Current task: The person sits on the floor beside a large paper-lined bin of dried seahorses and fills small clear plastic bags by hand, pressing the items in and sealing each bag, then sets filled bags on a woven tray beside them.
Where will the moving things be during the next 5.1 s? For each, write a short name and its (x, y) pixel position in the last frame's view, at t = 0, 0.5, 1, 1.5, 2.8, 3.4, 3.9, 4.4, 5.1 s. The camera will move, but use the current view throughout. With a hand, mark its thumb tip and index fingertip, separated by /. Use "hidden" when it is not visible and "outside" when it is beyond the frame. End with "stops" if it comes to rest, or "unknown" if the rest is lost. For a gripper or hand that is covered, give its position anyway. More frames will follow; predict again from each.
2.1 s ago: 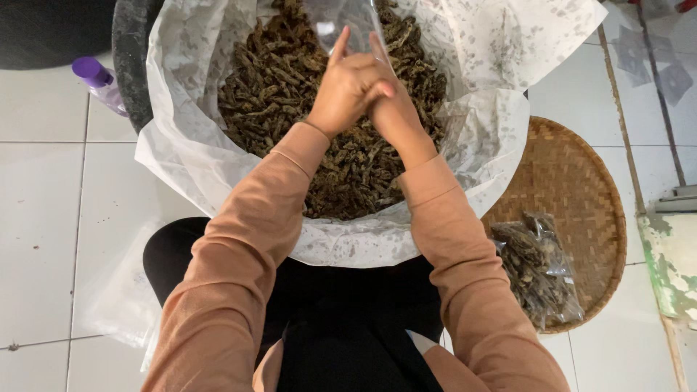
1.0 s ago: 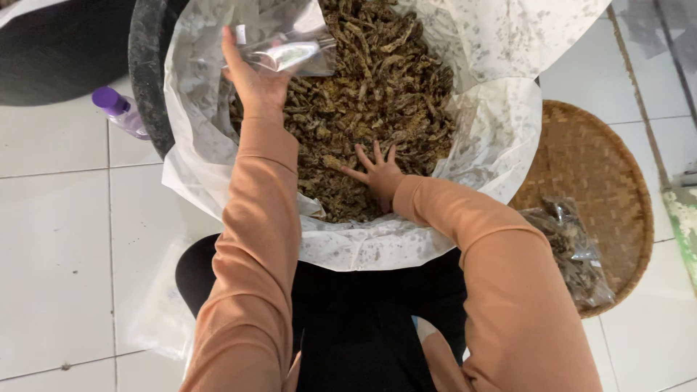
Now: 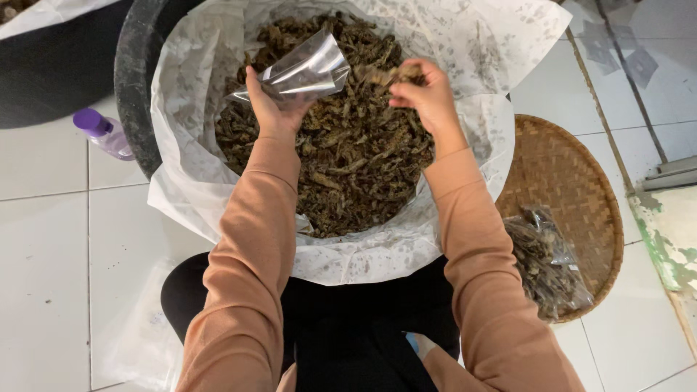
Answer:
clear plastic bag: (300, 74) (303, 84) (301, 66) (293, 61) (318, 74) (310, 64) (309, 59) (310, 42) (301, 68)
handful of dried seahorses: (392, 74) (345, 66) (309, 72) (283, 77) (298, 97) (289, 96) (288, 96) hidden hidden
handful of dried seahorses: hidden hidden hidden hidden (382, 69) (357, 48) (320, 46) hidden hidden
left hand: (246, 71)/(269, 69) (259, 75)/(290, 75) (243, 86)/(280, 76) (232, 89)/(267, 72) (257, 86)/(294, 77) (247, 95)/(282, 77) (246, 92)/(283, 66) (250, 89)/(297, 61) (242, 80)/(283, 55)
right hand: (391, 88)/(394, 72) (352, 69)/(348, 50) unknown

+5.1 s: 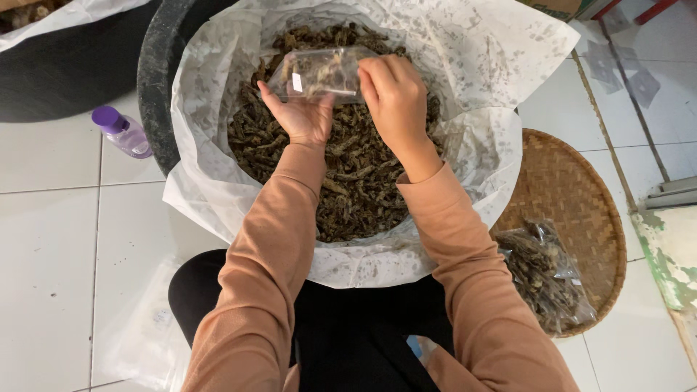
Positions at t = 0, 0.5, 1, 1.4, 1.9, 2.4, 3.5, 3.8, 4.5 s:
clear plastic bag: (318, 74) (299, 62) (299, 71) (304, 65) (285, 72) (295, 69) (293, 72) (285, 73) (286, 76)
dried seahorse: hidden hidden hidden hidden hidden (340, 79) (302, 74) hidden hidden
dried seahorse: hidden hidden hidden hidden hidden hidden hidden (377, 72) (281, 66)
left hand: (258, 84)/(299, 62) (268, 56)/(281, 46) (262, 64)/(282, 56) (293, 63)/(305, 60) (249, 63)/(265, 51) (256, 67)/(271, 55) (263, 64)/(280, 51) (247, 69)/(264, 53) (256, 64)/(274, 53)
right hand: (363, 69)/(368, 61) (331, 101)/(328, 76) (331, 109)/(327, 90) (337, 101)/(330, 83) (360, 153)/(351, 152) (354, 105)/(361, 108) (358, 144)/(355, 142) (395, 85)/(395, 67) (342, 164)/(333, 135)

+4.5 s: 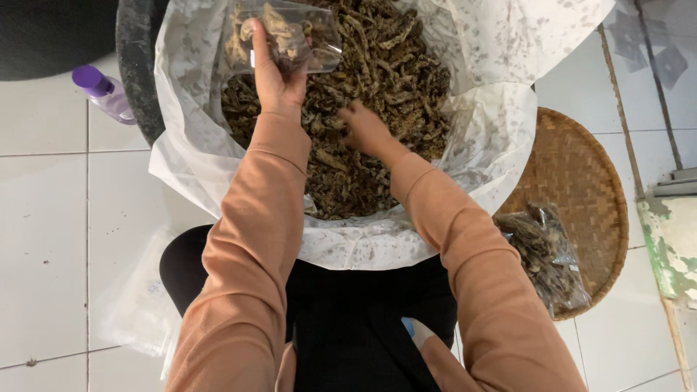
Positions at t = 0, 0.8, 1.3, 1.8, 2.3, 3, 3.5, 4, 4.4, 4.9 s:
clear plastic bag: (281, 38) (305, 34) (447, 84) (536, 237) (530, 250) (542, 256) stops
clear plastic bag: hidden hidden hidden hidden hidden hidden (51, 85) (373, 70) (342, 45) (391, 82)
left hand: (250, 23)/(271, 11) (289, 32)/(307, 25) (433, 118)/(428, 112) (144, 217)/(113, 202) (204, 221)/(199, 206) (195, 209)/(191, 207) (42, 123)/(15, 118) (383, 72)/(342, 53) (256, 33)/(244, 6) (376, 81)/(392, 57)
right hand: (342, 139)/(334, 107) (354, 59)/(356, 51) (445, 146)/(479, 95) (533, 235)/(549, 217) (533, 270)/(543, 266) (485, 110)/(492, 90) (424, 49)/(423, 32) (379, 90)/(376, 78) (361, 102)/(338, 65) (368, 84)/(371, 41)

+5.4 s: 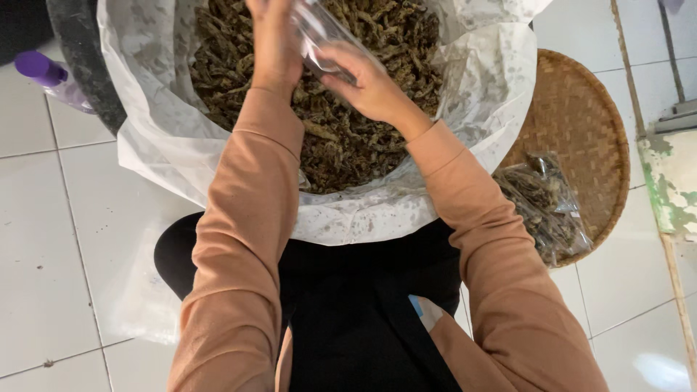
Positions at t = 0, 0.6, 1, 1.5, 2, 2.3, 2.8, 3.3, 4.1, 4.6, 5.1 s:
clear plastic bag: (321, 38) (273, 15) (291, 12) (324, 33) (328, 30) outside outside (279, 1) (308, 14) (318, 22) (292, 14)
handful of dried seahorses: hidden hidden (412, 10) (382, 22) (333, 34) outside (249, 13) (262, 26) hidden hidden hidden
handful of dried seahorses: hidden hidden hidden hidden hidden hidden hidden outside outside (348, 21) (306, 25)
left hand: outside outside (223, 0)/outside (269, 14)/(298, 24) (247, 15)/(290, 21) (177, 12)/outside (173, 21)/outside (200, 17)/outside (224, 26)/(268, 18) (235, 12)/(280, 2) outside
right hand: (325, 77)/(321, 23) (383, 112)/(391, 97) (427, 11)/outside outside (379, 15)/(373, 14) (371, 145)/(372, 94) (376, 124)/(375, 118) (408, 0)/outside outside (391, 14)/(384, 6) (362, 46)/(354, 50)

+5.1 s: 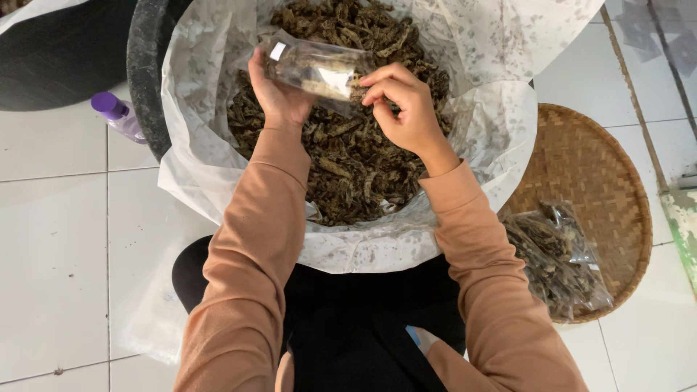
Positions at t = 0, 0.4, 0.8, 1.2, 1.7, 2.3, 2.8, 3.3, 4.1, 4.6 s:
clear plastic bag: (316, 70) (300, 60) (304, 66) (308, 65) (320, 63) (295, 55) (285, 54) (329, 58) (505, 116) (526, 255)
handful of dried seahorses: (329, 78) (311, 71) (309, 70) (318, 72) hidden hidden hidden hidden hidden hidden
dried seahorse: hidden hidden hidden hidden hidden (364, 62) (334, 79) hidden hidden hidden
left hand: (257, 54)/(290, 41) (252, 53)/(278, 39) (254, 62)/(271, 49) (264, 64)/(281, 50) (291, 54)/(313, 46) (257, 53)/(274, 43) (233, 47)/(263, 23) (304, 53)/(327, 49) (499, 190)/(513, 152) (154, 163)/(152, 153)
right hand: (373, 96)/(366, 99) (347, 102)/(350, 96) (363, 92)/(373, 96) (376, 88)/(385, 98) (363, 94)/(358, 68) (404, 70)/(403, 63) (377, 95)/(379, 90) (376, 83)/(355, 55) (482, 221)/(541, 149) (547, 235)/(558, 222)

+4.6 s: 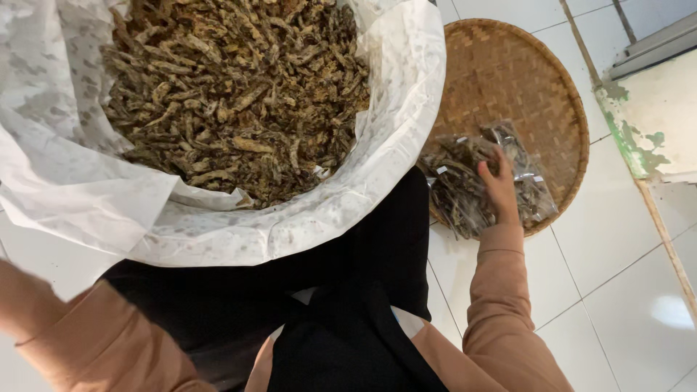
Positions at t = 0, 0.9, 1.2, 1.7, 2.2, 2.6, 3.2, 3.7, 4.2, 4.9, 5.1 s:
clear plastic bag: hidden outside outside (282, 59) outside (149, 11) (303, 25) (170, 49) (197, 54) (199, 49) (196, 40)
handful of dried seahorses: hidden hidden hidden hidden hidden hidden hidden hidden hidden (322, 159) (305, 50)
left hand: outside outside outside (264, 37)/outside (167, 28)/(163, 32) (191, 28)/outside (290, 50)/outside (71, 30)/(44, 34) (113, 39)/(102, 46) (122, 45)/(143, 31) (121, 46)/(144, 37)
right hand: (485, 161)/(495, 145) (226, 39)/outside outside outside (225, 41)/(219, 30) (235, 53)/(194, 12) outside (290, 92)/(298, 71) (311, 170)/(323, 120) (331, 176)/(321, 160) (302, 82)/(295, 63)

